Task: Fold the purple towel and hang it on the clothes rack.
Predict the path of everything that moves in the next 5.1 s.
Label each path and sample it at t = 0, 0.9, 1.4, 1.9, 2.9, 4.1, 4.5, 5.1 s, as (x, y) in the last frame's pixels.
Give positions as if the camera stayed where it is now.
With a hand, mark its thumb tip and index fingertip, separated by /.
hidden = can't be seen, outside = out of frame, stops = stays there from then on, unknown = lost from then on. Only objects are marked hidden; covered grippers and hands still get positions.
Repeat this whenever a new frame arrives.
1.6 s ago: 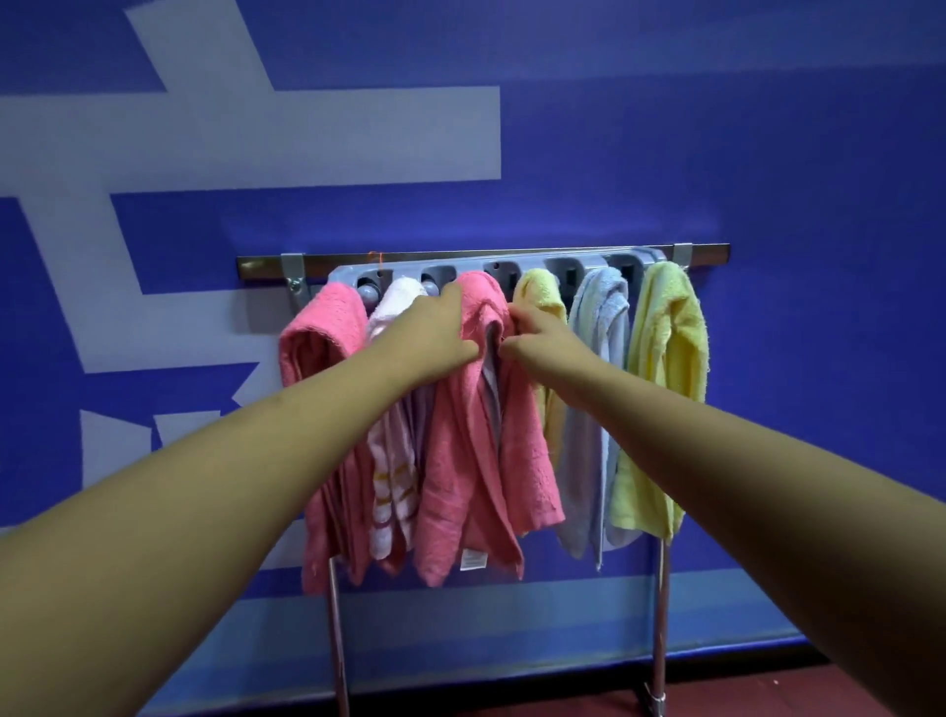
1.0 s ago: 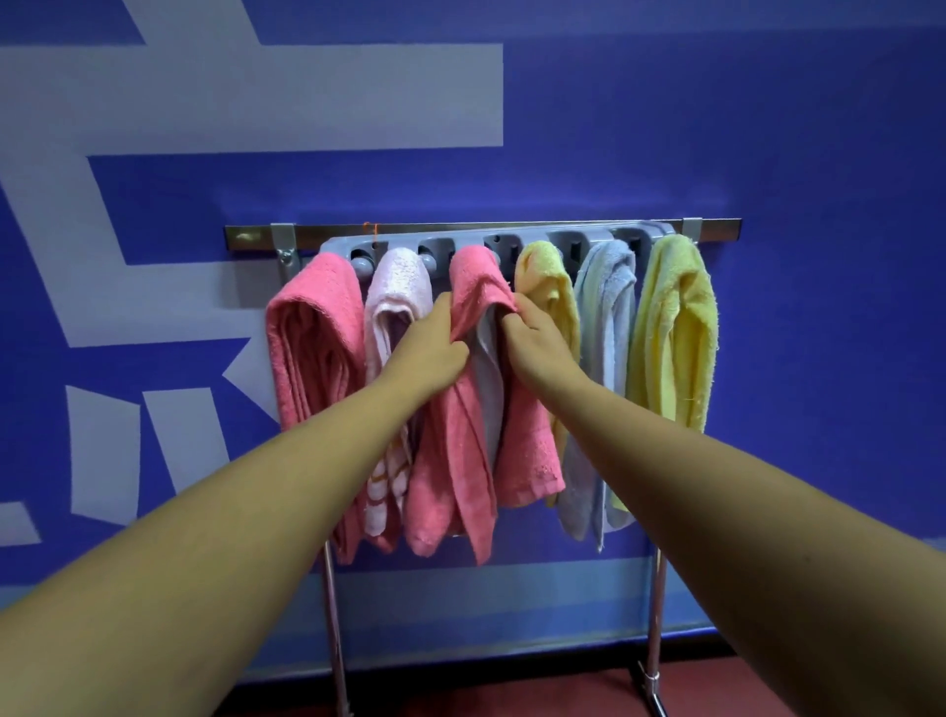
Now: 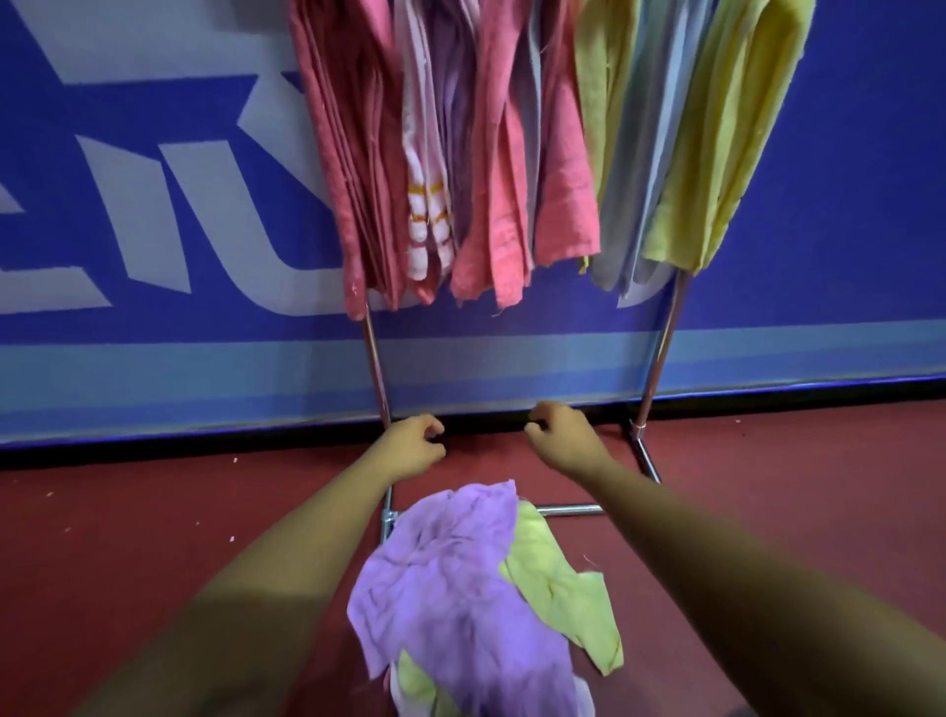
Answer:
purple towel: (432, 562) (443, 554) (457, 539) (454, 533) (449, 563) (464, 601) (485, 580) (497, 589)
left hand: (437, 455)/(440, 438) (446, 621)/(435, 604) (449, 537)/(445, 543) (419, 503)/(422, 489) (342, 492)/(354, 488) (460, 499)/(445, 513) (433, 538)/(405, 543) (414, 502)/(399, 505)
right hand: (533, 429)/(532, 437) (495, 608)/(501, 603) (487, 568)/(494, 548) (513, 435)/(518, 450) (576, 438)/(574, 442) (476, 504)/(476, 510) (530, 461)/(535, 475) (563, 447)/(568, 457)

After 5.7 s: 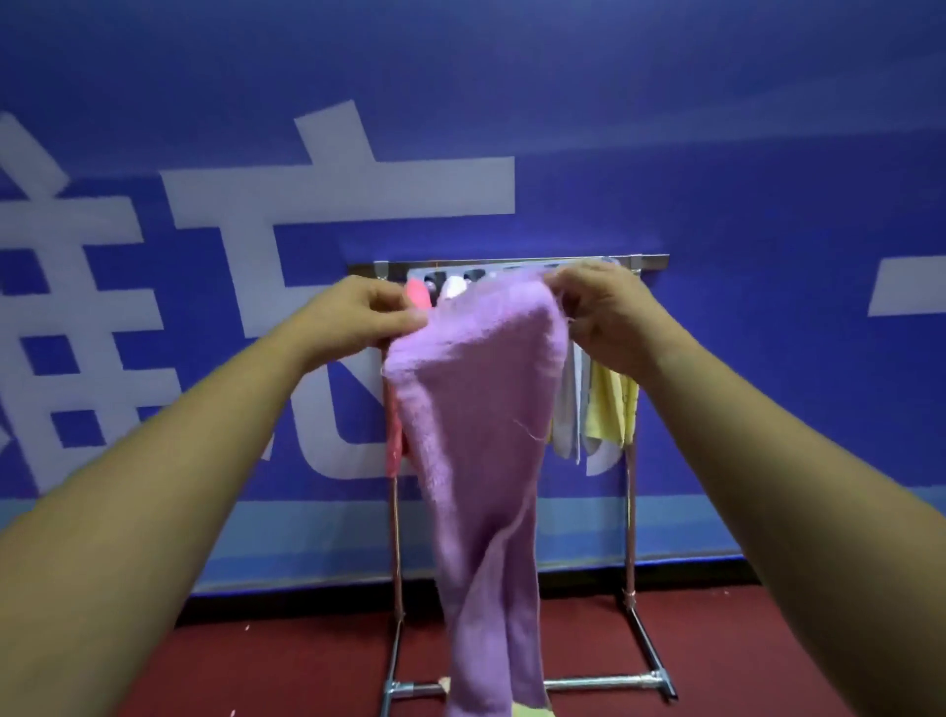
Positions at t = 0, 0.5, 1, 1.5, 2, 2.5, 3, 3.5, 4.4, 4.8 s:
purple towel: (482, 488) (497, 516) (499, 523) (510, 530) (491, 546) (487, 543) (489, 546) (490, 546) (496, 548) (518, 546)
left hand: (419, 315)/(410, 330) (419, 319)/(421, 312) (449, 372)/(445, 363) (463, 369)/(479, 369) (482, 365)/(488, 365) (488, 356)/(481, 353) (472, 387)/(451, 390) (474, 366)/(462, 363) (488, 411)/(490, 389) (504, 596)/(503, 591)
right hand: (545, 288)/(556, 287) (558, 308)/(561, 313) (554, 336)/(558, 338) (543, 352)/(549, 352) (520, 370)/(520, 368) (498, 351)/(485, 354) (509, 364)/(512, 369) (517, 360)/(532, 357) (494, 336)/(506, 350) (530, 293)/(534, 313)

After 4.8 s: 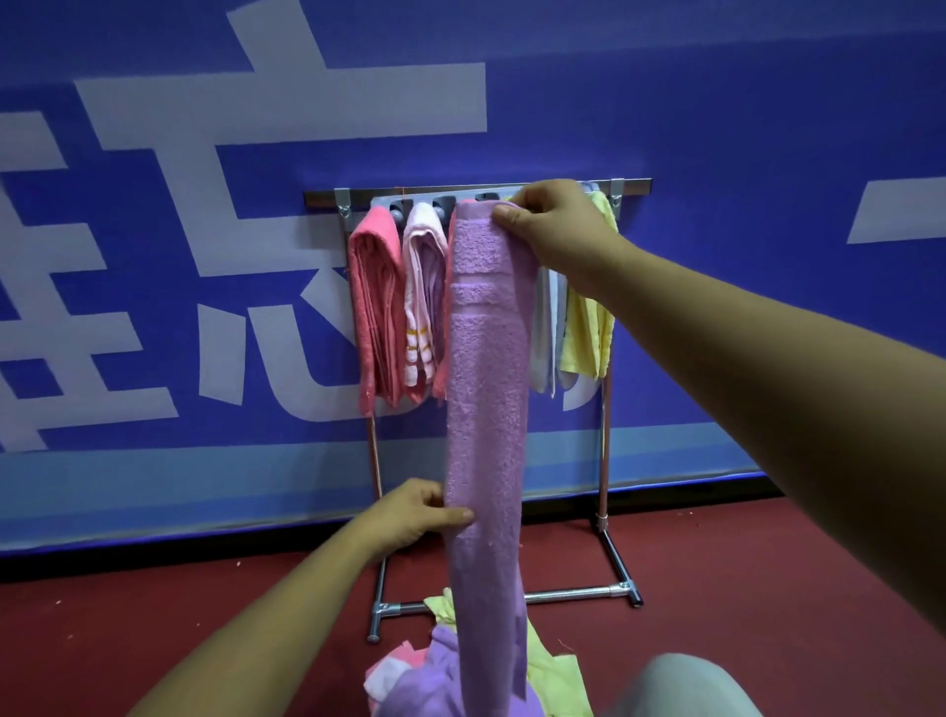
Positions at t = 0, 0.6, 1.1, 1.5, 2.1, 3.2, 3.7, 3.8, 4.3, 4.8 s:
purple towel: (486, 473) (444, 386) (496, 376) (520, 331) (547, 261) (509, 258) (509, 264) (510, 264) (509, 279) (492, 346)
left hand: (474, 521)/(474, 517) (446, 350)/(462, 345) (487, 367)/(489, 372) (492, 305)/(509, 311) (521, 265)/(530, 274) (497, 205)/(494, 198) (511, 237)/(508, 213) (516, 243)/(506, 205) (513, 283)/(504, 244) (459, 449)/(461, 442)
right hand: (495, 208)/(501, 232) (504, 376)/(512, 391) (490, 337)/(500, 342) (543, 311)/(554, 315) (551, 255)/(545, 268) (532, 192)/(531, 191) (526, 240)/(520, 231) (527, 246)/(519, 232) (523, 289)/(515, 273) (506, 443)/(515, 432)

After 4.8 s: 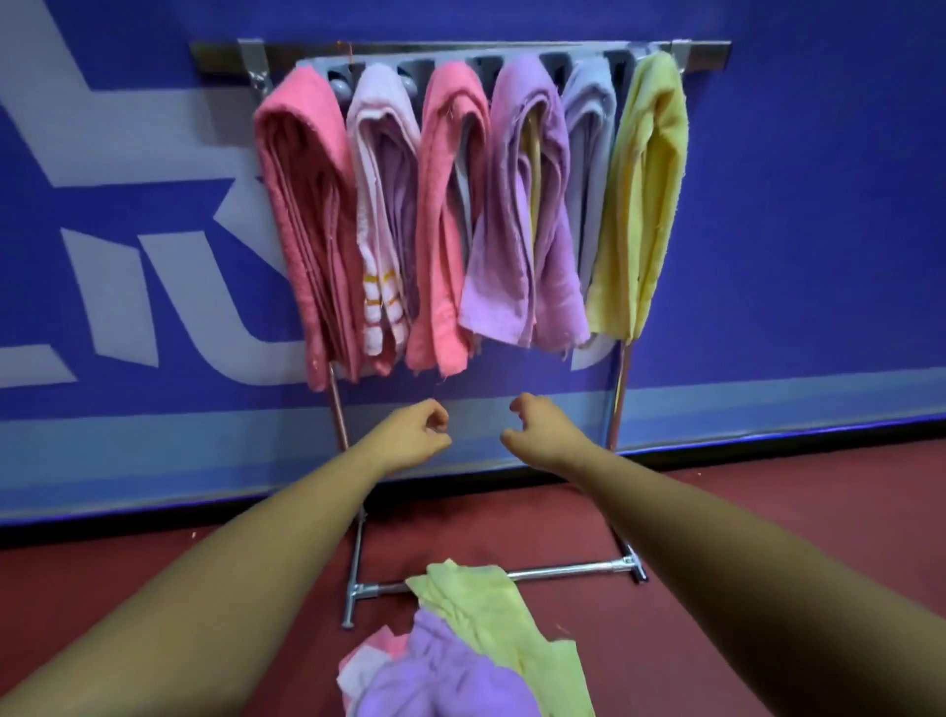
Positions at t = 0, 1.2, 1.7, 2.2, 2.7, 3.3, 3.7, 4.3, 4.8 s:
purple towel: (443, 680) outside (433, 618) (380, 675) outside (403, 608) (409, 693) (407, 657) (408, 675)
left hand: (443, 442)/(445, 430) (398, 689)/(390, 685) (415, 573)/(408, 577) (410, 553)/(415, 561) (418, 565)/(422, 567) (360, 499)/(365, 511) (445, 559)/(432, 580) (396, 533)/(393, 530) (423, 540)/(401, 545)
right hand: (506, 433)/(517, 414) (471, 680)/(469, 682) (452, 575)/(459, 575) (435, 537)/(440, 543) (444, 571)/(465, 568) (496, 560)/(511, 556) (435, 582)/(459, 572) (456, 567)/(456, 543) (449, 568)/(466, 567)

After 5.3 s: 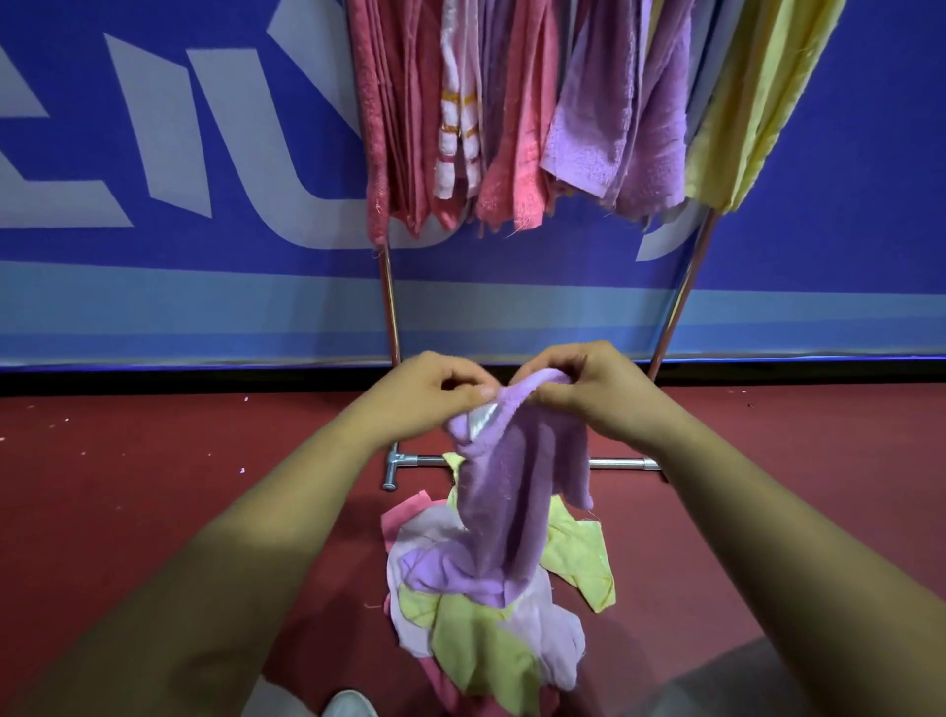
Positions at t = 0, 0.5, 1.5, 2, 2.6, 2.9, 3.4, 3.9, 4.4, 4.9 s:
purple towel: (510, 480) (504, 478) (489, 461) (489, 483) (491, 479) (497, 456) (489, 444) (606, 182) (605, 318) (622, 339)
left hand: (495, 392)/(502, 395) (506, 403)/(484, 411) (433, 373)/(447, 371) (482, 386)/(470, 392) (476, 383)/(466, 389) (451, 418)/(427, 421) (439, 335)/(426, 338) outside outside outside
right hand: (528, 393)/(520, 394) (526, 392)/(533, 396) (586, 339)/(586, 349) (509, 385)/(502, 386) (507, 380)/(510, 391) (549, 349)/(556, 361) (585, 335)/(577, 334) outside outside outside

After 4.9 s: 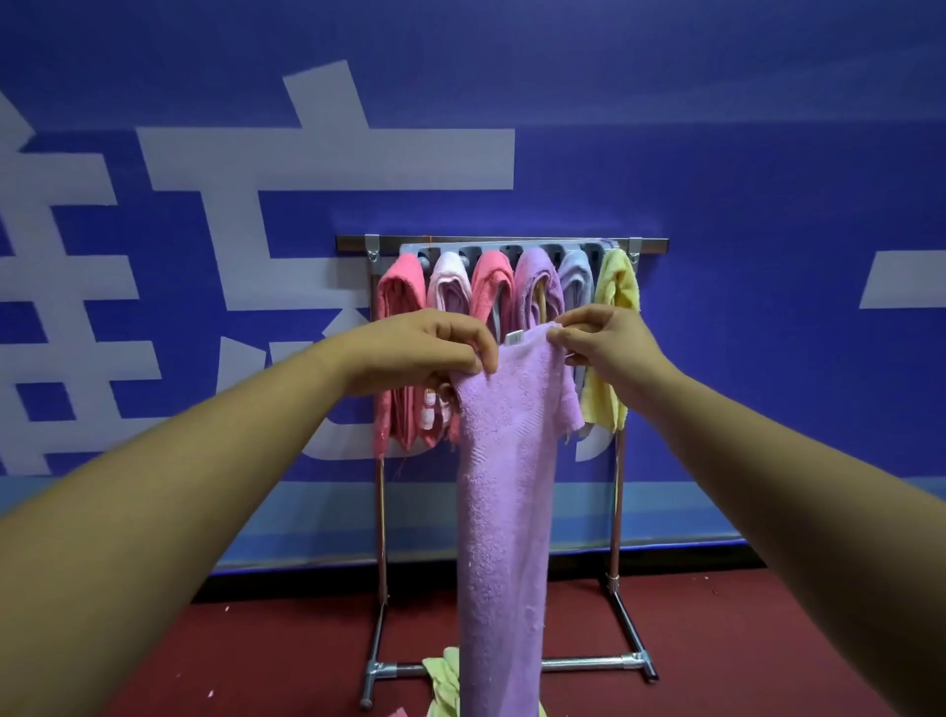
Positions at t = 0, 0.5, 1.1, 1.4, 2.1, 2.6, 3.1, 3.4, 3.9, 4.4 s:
purple towel: (504, 517) (496, 518) (487, 527) (495, 531) (496, 531) (484, 545) (503, 537) (506, 518) (477, 482) (517, 484)
left hand: (477, 368)/(497, 372) (500, 351)/(493, 350) (493, 355)/(465, 377) (487, 379)/(467, 382) (491, 358)/(487, 353) (485, 379)/(470, 384) (480, 529)/(482, 512) (479, 545)/(483, 535) (484, 427)/(500, 420) (501, 489)/(486, 497)
right hand: (550, 334)/(555, 329) (523, 343)/(535, 332) (504, 352)/(507, 357) (525, 364)/(532, 373) (501, 352)/(495, 343) (492, 367)/(495, 370) (494, 327)/(493, 329) (551, 317)/(555, 322) (521, 451)/(522, 461) (532, 407)/(544, 415)

